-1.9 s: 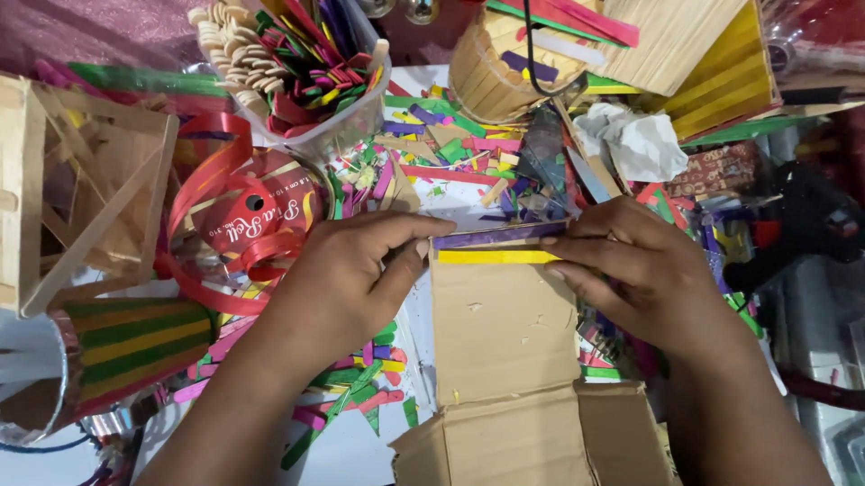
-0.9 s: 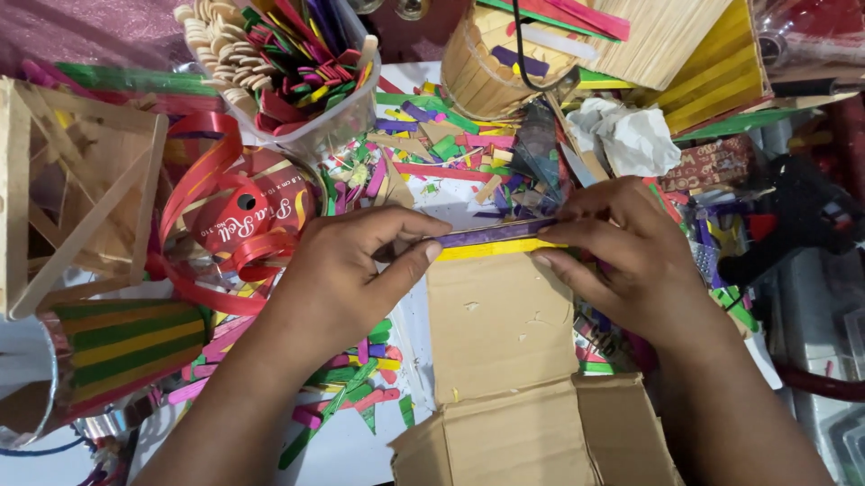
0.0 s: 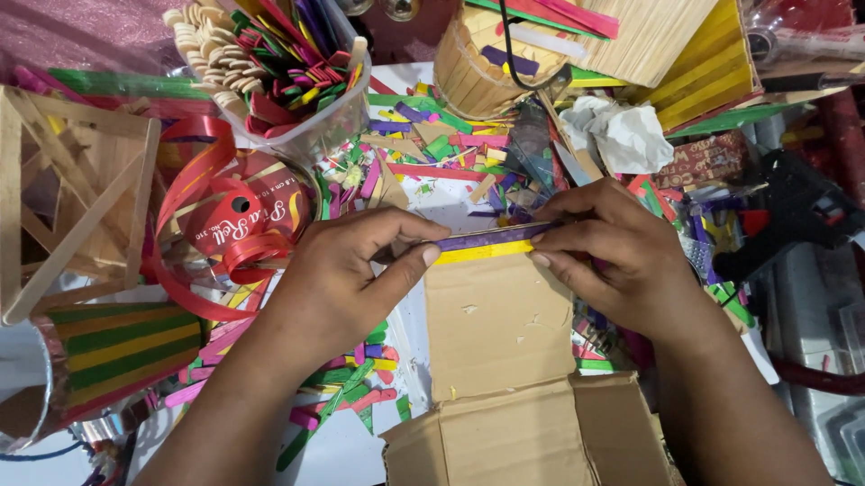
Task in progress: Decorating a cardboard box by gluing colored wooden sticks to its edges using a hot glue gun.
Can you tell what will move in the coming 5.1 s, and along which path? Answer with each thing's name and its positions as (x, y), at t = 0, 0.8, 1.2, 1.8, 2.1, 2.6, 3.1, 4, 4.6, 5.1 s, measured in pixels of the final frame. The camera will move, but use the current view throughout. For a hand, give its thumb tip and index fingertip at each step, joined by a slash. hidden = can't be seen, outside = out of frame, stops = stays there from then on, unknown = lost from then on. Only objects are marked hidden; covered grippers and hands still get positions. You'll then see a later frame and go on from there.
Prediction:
brown cardboard box: (504, 373) (495, 372) (497, 371) (502, 376) (506, 379) (513, 385) (516, 387) (502, 374) stops
left hand: (429, 252)/(443, 239) (450, 261)/(461, 237) (453, 257)/(462, 235) (471, 260)/(464, 250) (478, 261)/(470, 251) (488, 271)/(487, 262) (486, 274)/(490, 241) (491, 258)/(486, 256) (488, 245)/(484, 258) (501, 265)/(493, 269)
right hand: (540, 256)/(537, 244) (566, 247)/(549, 219) (565, 247)/(553, 222) (553, 251)/(556, 232) (551, 260)/(549, 240) (555, 260)/(556, 218) (570, 252)/(566, 235) (554, 257)/(541, 252) (557, 244)/(552, 267) (551, 262)/(538, 249)

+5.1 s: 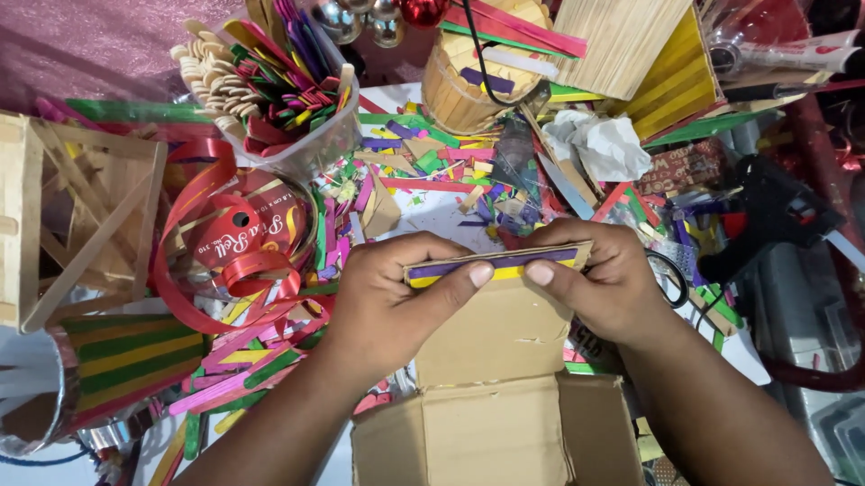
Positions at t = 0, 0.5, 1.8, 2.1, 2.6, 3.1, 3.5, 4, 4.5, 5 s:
brown cardboard box: (492, 375) (489, 378) (495, 371) (490, 367) (497, 364) (491, 363) (484, 358) stops
left hand: (482, 269)/(475, 274) (480, 265)/(478, 272) (420, 234)/(434, 275) (406, 229)/(425, 266) (424, 231)/(438, 277) (408, 232)/(421, 275) (414, 239)/(436, 245) (430, 247)/(437, 220) (437, 245)/(444, 219) (448, 255)/(452, 228)
right hand: (532, 266)/(521, 254) (527, 274)/(523, 259) (604, 205)/(529, 225) (582, 218)/(555, 229) (591, 209)/(565, 233) (599, 208)/(569, 233) (567, 227)/(554, 232) (589, 215)/(556, 235) (612, 139)/(607, 125) (576, 56)/(575, 37)

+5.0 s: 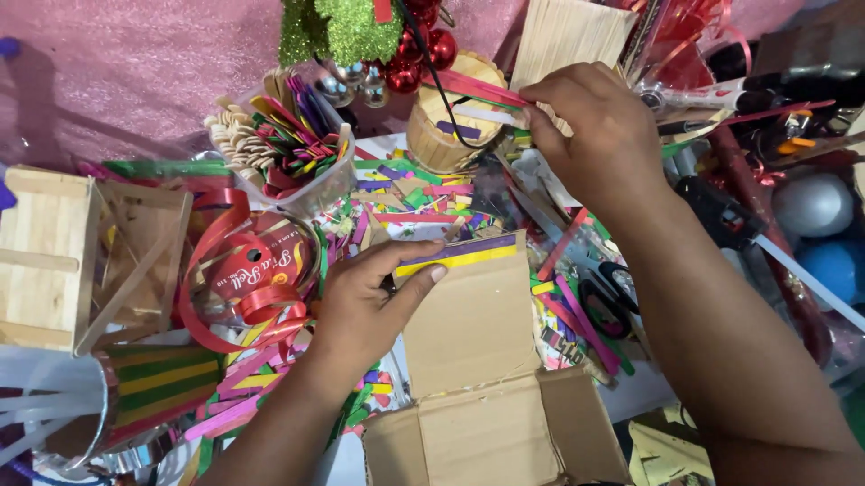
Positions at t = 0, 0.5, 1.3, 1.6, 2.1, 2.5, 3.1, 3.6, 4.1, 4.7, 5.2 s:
red wooden craft stick: (481, 86) (556, 74) (470, 288) (456, 270) (449, 266) (449, 268) (434, 255) (416, 210) (657, 87) (536, 98) (429, 239)
black hot glue gun: (716, 213) (716, 213) (716, 213) (716, 213) (716, 220) (752, 242) (561, 241) (537, 238) (540, 248) (545, 262) (556, 258)
left hand: (438, 270)/(440, 247) (431, 269)/(436, 243) (441, 293)/(460, 283) (427, 282)/(446, 266) (434, 285)/(438, 274) (438, 284)/(437, 269) (440, 277)/(435, 262) (409, 250)/(433, 241) (643, 183)/(616, 180) (509, 178)/(546, 156) (425, 255)/(439, 223)
right hand: (530, 107)/(526, 93) (621, 105)/(617, 106) (569, 308)/(551, 302) (715, 308)/(722, 311) (678, 257)/(701, 283) (711, 274)/(736, 275) (559, 278)/(559, 281) (551, 274)/(564, 276) (554, 284)/(578, 287) (556, 292)/(536, 267) (579, 288)/(564, 286)

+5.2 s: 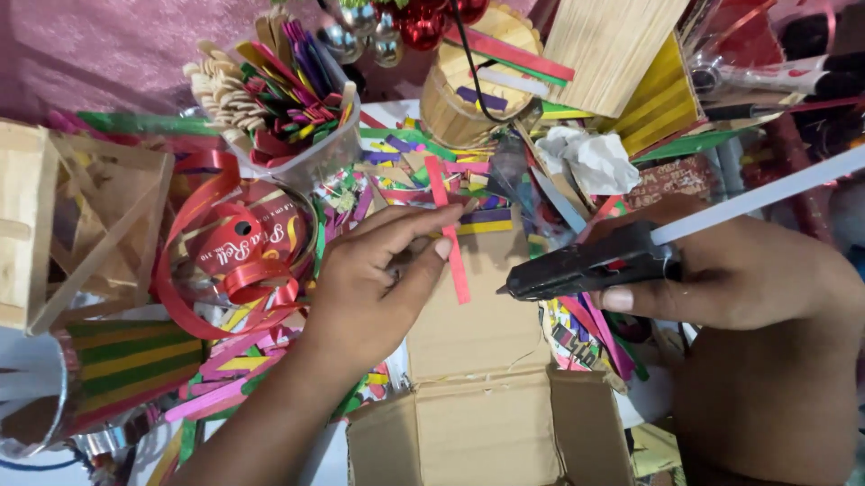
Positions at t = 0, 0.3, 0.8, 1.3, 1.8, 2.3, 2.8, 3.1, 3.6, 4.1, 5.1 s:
red wooden craft stick: (447, 229) (454, 236) (453, 235) (459, 239) (462, 245) (467, 250) (473, 256) (474, 257) (478, 260) (480, 264) (485, 271)
black hot glue gun: (597, 265) (572, 264) (565, 265) (563, 260) (558, 262) (562, 249) (564, 243) (565, 238) (572, 231) (573, 224) (593, 201)
left hand: (441, 245)/(458, 210) (449, 252)/(461, 216) (447, 250)/(461, 215) (453, 255)/(470, 222) (461, 260)/(453, 192) (458, 270)/(456, 193) (461, 275)/(451, 187) (462, 276)/(456, 188) (461, 281)/(459, 196) (472, 284)/(468, 201) (470, 292)/(477, 211)
right hand: (617, 299)/(597, 293) (588, 297)/(569, 285) (583, 301)/(548, 285) (578, 295)/(575, 296) (578, 298)/(540, 283) (576, 288)/(606, 297) (577, 280)/(622, 299) (581, 277)/(623, 295) (582, 270)/(613, 291) (581, 261)/(622, 296) (589, 239)/(612, 261)

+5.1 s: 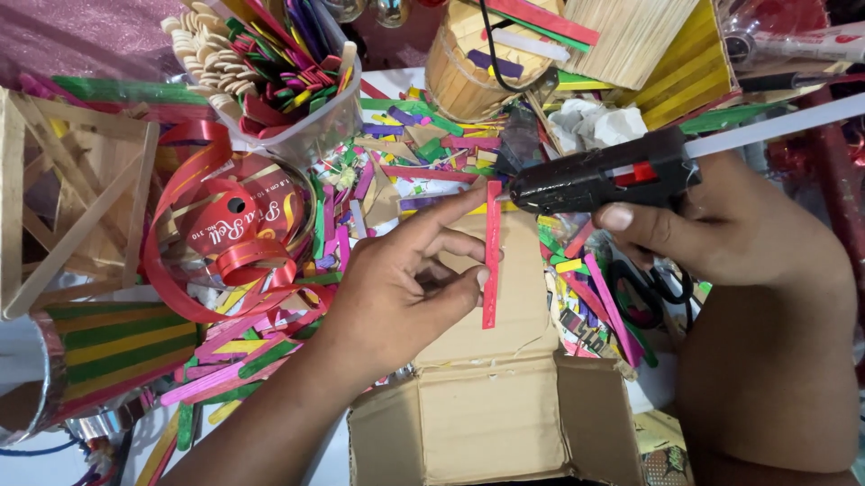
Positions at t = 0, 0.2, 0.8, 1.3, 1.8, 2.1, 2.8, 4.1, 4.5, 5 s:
red wooden craft stick: (492, 254) (491, 255) (488, 257) (448, 236) (460, 248) (457, 249) (459, 248) (459, 230) (485, 204) (468, 237)
black hot glue gun: (615, 177) (616, 174) (633, 153) (795, 173) outside (814, 199) (802, 196) (791, 210) stops
left hand: (476, 275)/(484, 188) (478, 276)/(485, 190) (483, 281)/(489, 199) (436, 256)/(438, 181) (446, 267)/(450, 196) (443, 268)/(447, 198) (442, 266)/(450, 203) (457, 252)/(426, 192) (397, 245)/(406, 183) (382, 220)/(423, 197)
right hand: (604, 220)/(627, 243) (606, 216)/(634, 251) (614, 195)/(626, 218) (773, 218)/(754, 246) outside (796, 213)/(744, 265) (787, 220)/(791, 218) (506, 280)/(500, 271) (543, 238)/(529, 219) (518, 248)/(496, 240)

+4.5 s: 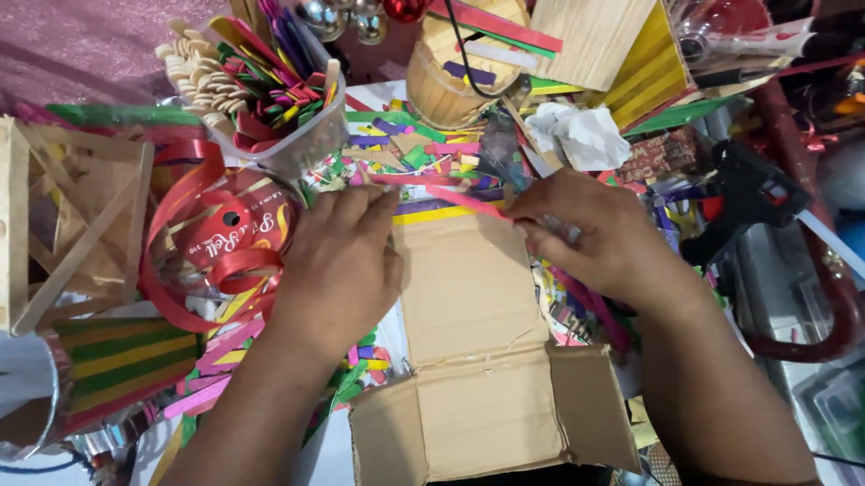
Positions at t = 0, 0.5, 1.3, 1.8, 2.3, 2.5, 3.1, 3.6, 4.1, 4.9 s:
brown cardboard box: (480, 346) (487, 347) (491, 344) (491, 344) (490, 345) (488, 341) (487, 345) (487, 347) (489, 360) (491, 361)
red wooden craft stick: (470, 204) (455, 236) (458, 233) (458, 231) (458, 230) (458, 228) (467, 230) (470, 233) (474, 246) (481, 246)
left hand: (389, 248)/(395, 189) (374, 225)/(412, 201) (415, 237)/(421, 204) (417, 236)/(427, 207) (416, 235)/(426, 207) (413, 232)/(425, 206) (417, 232)/(427, 204) (420, 235)/(430, 205) (438, 244)/(451, 217) (440, 238)/(454, 216)
right hand: (527, 233)/(512, 215) (504, 244)/(482, 237) (503, 236)/(490, 224) (508, 229)/(491, 217) (506, 226)/(490, 217) (512, 223)/(495, 212) (513, 224)/(511, 163) (517, 227)/(506, 193) (520, 235)/(508, 205) (531, 226)/(516, 207)

